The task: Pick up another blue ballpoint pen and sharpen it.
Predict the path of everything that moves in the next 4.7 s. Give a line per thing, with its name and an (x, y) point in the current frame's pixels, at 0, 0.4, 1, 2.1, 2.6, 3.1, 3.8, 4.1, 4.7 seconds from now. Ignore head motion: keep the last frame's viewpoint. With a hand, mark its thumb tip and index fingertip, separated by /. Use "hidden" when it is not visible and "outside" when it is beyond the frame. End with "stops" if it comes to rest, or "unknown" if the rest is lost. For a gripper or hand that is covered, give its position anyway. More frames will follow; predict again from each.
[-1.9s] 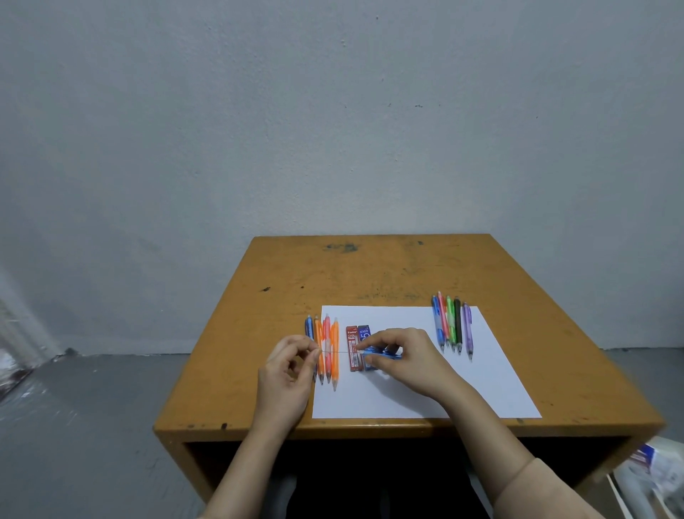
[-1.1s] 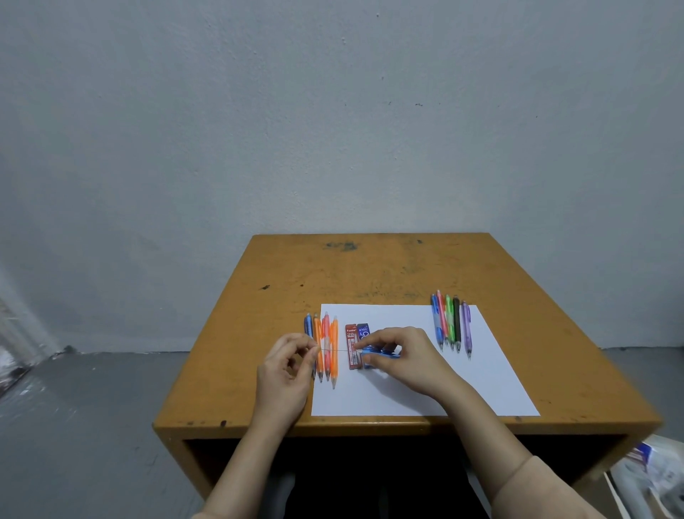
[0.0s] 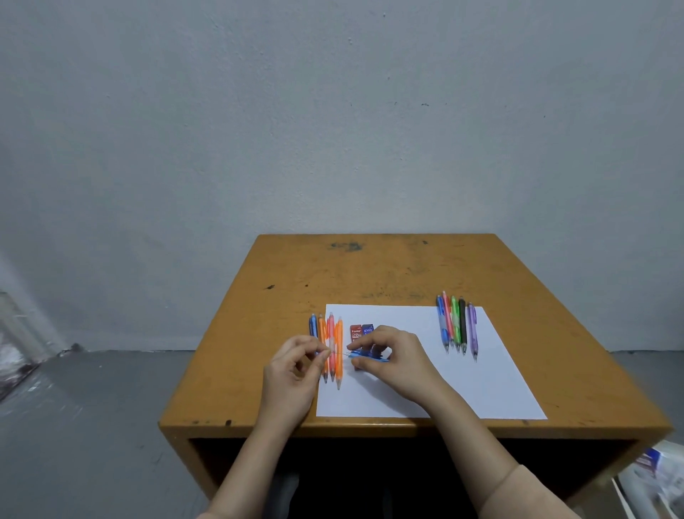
light blue mechanical pencil: (374, 357) (370, 351) (372, 331) (345, 334) (345, 335) (346, 335) (348, 338) stops
left hand: (327, 354)/(332, 346) (332, 358)/(340, 336) (334, 360)/(334, 331) (329, 358)/(326, 334) stops
right hand: (351, 355)/(346, 342) (346, 346)/(342, 332) (357, 311)/(350, 299) (410, 316)/(404, 305) (399, 333)/(402, 331) (400, 333)/(398, 331) (392, 316)/(388, 310) stops

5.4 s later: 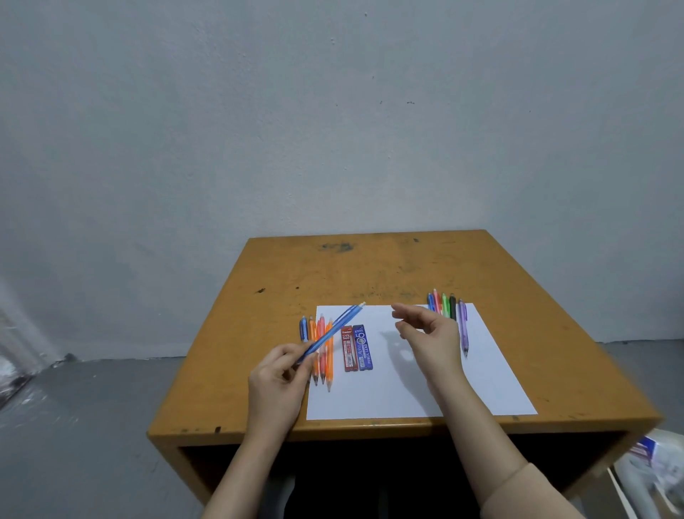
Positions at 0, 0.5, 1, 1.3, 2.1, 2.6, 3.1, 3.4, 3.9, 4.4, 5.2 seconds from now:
light blue mechanical pencil: (329, 334) (331, 336) (337, 340) (339, 340) (343, 340) (363, 338) (396, 338) (409, 334) (412, 332) (413, 333) (417, 318)
left hand: (312, 357)/(311, 339) (314, 357)/(313, 339) (318, 361)/(319, 341) (319, 361)/(319, 341) (320, 364)/(318, 341) (339, 357)/(337, 342) (384, 350)/(367, 353) (355, 323)/(383, 367) (331, 309)/(389, 364) (333, 310)/(390, 364) (391, 344)/(390, 327)
right hand: (399, 321)/(392, 304) (388, 331)/(382, 324) (388, 318)/(387, 307) (383, 313)/(383, 301) (383, 316)/(384, 307) (399, 318)/(400, 306) (427, 298)/(411, 303) (453, 293)/(440, 317) (453, 295)/(448, 320) (453, 297)/(447, 319) (461, 276)/(430, 287)

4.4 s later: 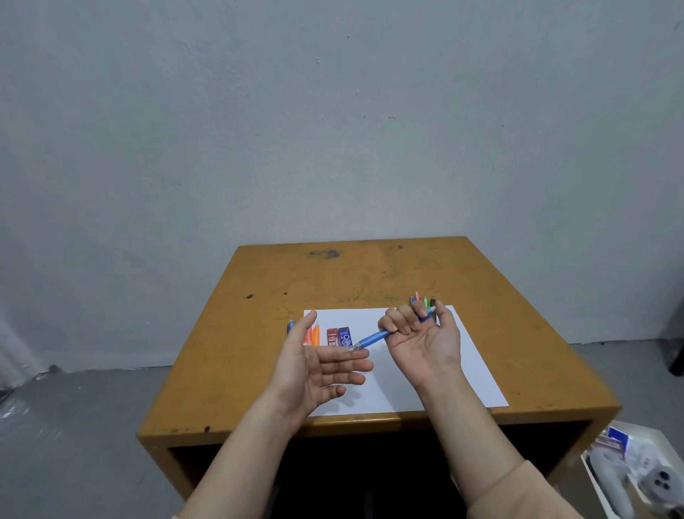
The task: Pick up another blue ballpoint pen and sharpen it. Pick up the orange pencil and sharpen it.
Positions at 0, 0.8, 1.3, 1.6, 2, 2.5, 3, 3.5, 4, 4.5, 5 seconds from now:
light blue mechanical pencil: (391, 331) (393, 316) (389, 315) (392, 311) (432, 310) (452, 335) (443, 329) stops
left hand: (317, 311)/(370, 360) (371, 341)/(370, 326) (372, 337)/(368, 321) (373, 334)/(367, 322) (330, 339)/(324, 329) (282, 345)/(272, 334) (288, 346)/(275, 332) stops
right hand: (429, 297)/(422, 317) (435, 278)/(406, 288) (401, 291)/(424, 268) (397, 287)/(416, 269) (429, 290)/(439, 273) (449, 313)/(451, 302) (452, 315)/(448, 312) (450, 316)/(441, 312) (418, 303)/(407, 295) (339, 312)/(332, 305) (310, 333)/(321, 312)

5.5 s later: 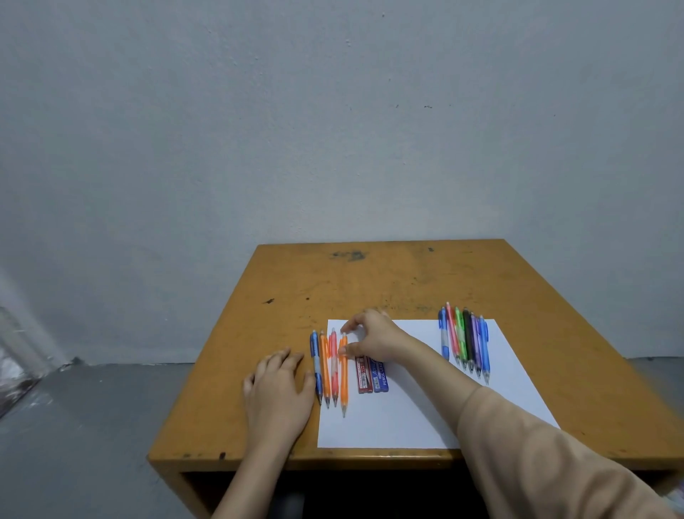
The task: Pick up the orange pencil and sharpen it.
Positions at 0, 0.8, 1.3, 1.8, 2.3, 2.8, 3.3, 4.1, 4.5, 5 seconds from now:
orange mechanical pencil: (344, 375) (350, 349) (386, 379) (416, 395) (403, 387) (389, 380) (388, 385) (348, 371) (338, 367) (342, 366)
left hand: (310, 359)/(299, 341) (310, 360)/(299, 342) (316, 360)/(311, 343) (394, 394)/(390, 367) (366, 380)/(364, 369) (354, 387)/(352, 367) (353, 387)/(350, 369) (330, 370)/(330, 356) (324, 370)/(321, 352) (327, 369)/(324, 352)
right hand: (337, 349)/(343, 327) (347, 309)/(348, 285) (381, 325)/(394, 304) (415, 347)/(432, 329) (418, 357)/(418, 347) (410, 361)/(406, 350) (412, 361)/(406, 352) (405, 330)/(402, 332) (389, 334)/(385, 340) (386, 337)/(383, 341)

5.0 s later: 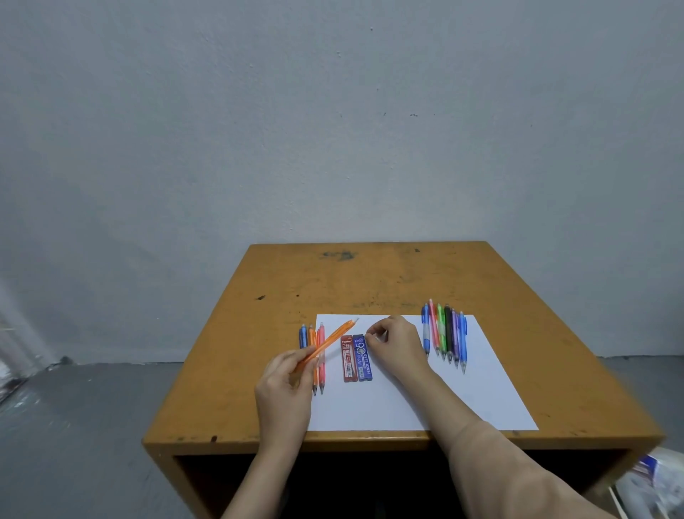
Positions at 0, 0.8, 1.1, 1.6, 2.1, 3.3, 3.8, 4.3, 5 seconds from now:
orange mechanical pencil: (325, 344) (330, 347) (333, 349) (335, 350) (325, 347) (325, 348) (324, 344) (326, 345) (373, 326)
right hand: (371, 330)/(369, 334) (372, 326)/(368, 319) (368, 327)/(365, 326) (369, 327)/(367, 328) (380, 321)/(377, 322) (381, 327)/(374, 327) (363, 313)/(358, 301) (328, 332)/(350, 305) (374, 309)/(383, 283)

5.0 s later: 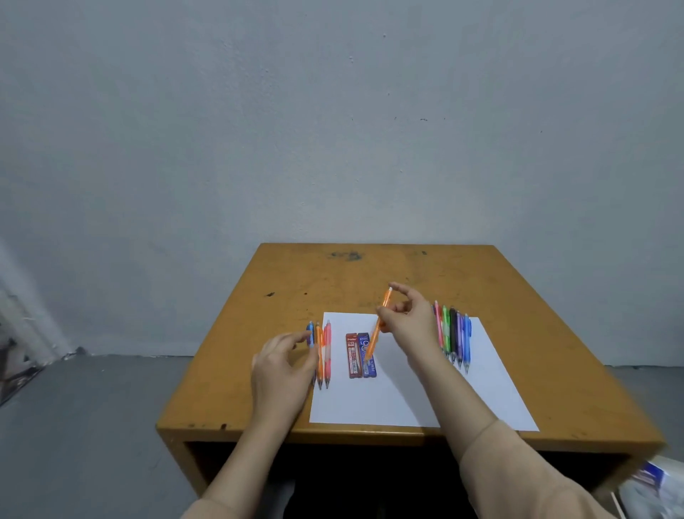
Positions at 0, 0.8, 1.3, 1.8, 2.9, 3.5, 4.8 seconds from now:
orange mechanical pencil: (378, 324) (390, 359) (387, 364) stops
left hand: (316, 343)/(311, 331) (295, 349)/(282, 331) (295, 350)/(282, 333) (295, 348)/(282, 333) (297, 346)/(288, 331) (377, 364)/(363, 343) (363, 367)/(359, 347)
right hand: (380, 308)/(389, 284) (381, 334)/(384, 319) (374, 321)/(367, 310) (362, 366)/(358, 324) (361, 341)/(353, 327) (373, 345)/(378, 329) (398, 350)/(387, 338)

